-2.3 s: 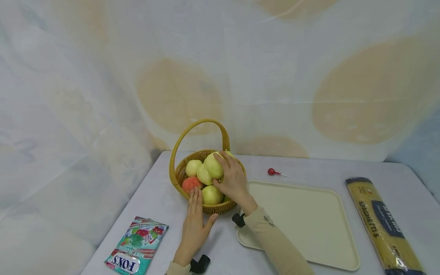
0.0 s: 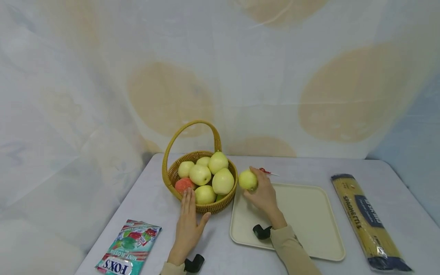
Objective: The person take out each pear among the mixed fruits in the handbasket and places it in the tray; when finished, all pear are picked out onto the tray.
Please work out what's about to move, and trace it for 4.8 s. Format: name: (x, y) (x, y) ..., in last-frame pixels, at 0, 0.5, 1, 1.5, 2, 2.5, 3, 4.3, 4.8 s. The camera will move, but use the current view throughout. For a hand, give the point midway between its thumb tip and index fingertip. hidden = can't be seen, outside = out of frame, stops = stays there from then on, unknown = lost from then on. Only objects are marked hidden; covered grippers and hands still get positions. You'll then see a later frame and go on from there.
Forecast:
pale yellow-green pear: (223, 182) (223, 182) (223, 182) (223, 182) (223, 182) (223, 182) (220, 181) (234, 174) (257, 169)
right hand: (249, 179) (250, 177) (246, 175) (240, 173) (231, 173) (222, 175) (214, 174) (230, 169) (255, 163)

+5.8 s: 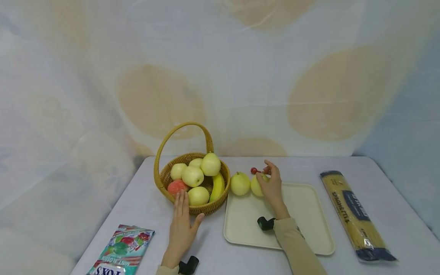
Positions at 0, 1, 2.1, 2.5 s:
right hand: (262, 168) (238, 164) (215, 160) (212, 158)

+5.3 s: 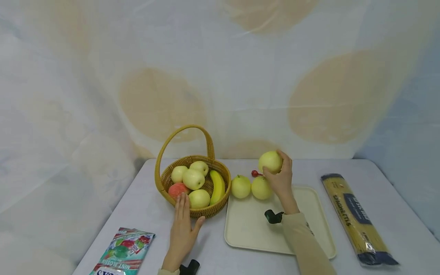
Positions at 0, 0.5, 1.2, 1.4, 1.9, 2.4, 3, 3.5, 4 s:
pale yellow-green pear: (270, 163) (283, 175) (285, 187) (284, 189) stops
right hand: (271, 160) (285, 170) (286, 176) (286, 175) (291, 169) (264, 160) (221, 168) (205, 169) unknown

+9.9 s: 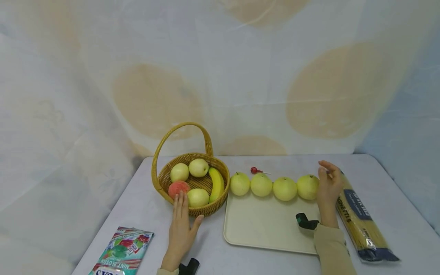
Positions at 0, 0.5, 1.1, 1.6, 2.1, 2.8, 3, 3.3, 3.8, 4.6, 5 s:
pale yellow-green pear: (198, 198) (198, 198) (198, 198) (198, 198) (198, 198) (195, 197) (194, 195) (194, 189) (202, 180) (228, 188) (240, 199)
right hand: (321, 164) (286, 156) (226, 162) (199, 176) (190, 185) (190, 198) (189, 196) (190, 185) (206, 171) (227, 182) (238, 195)

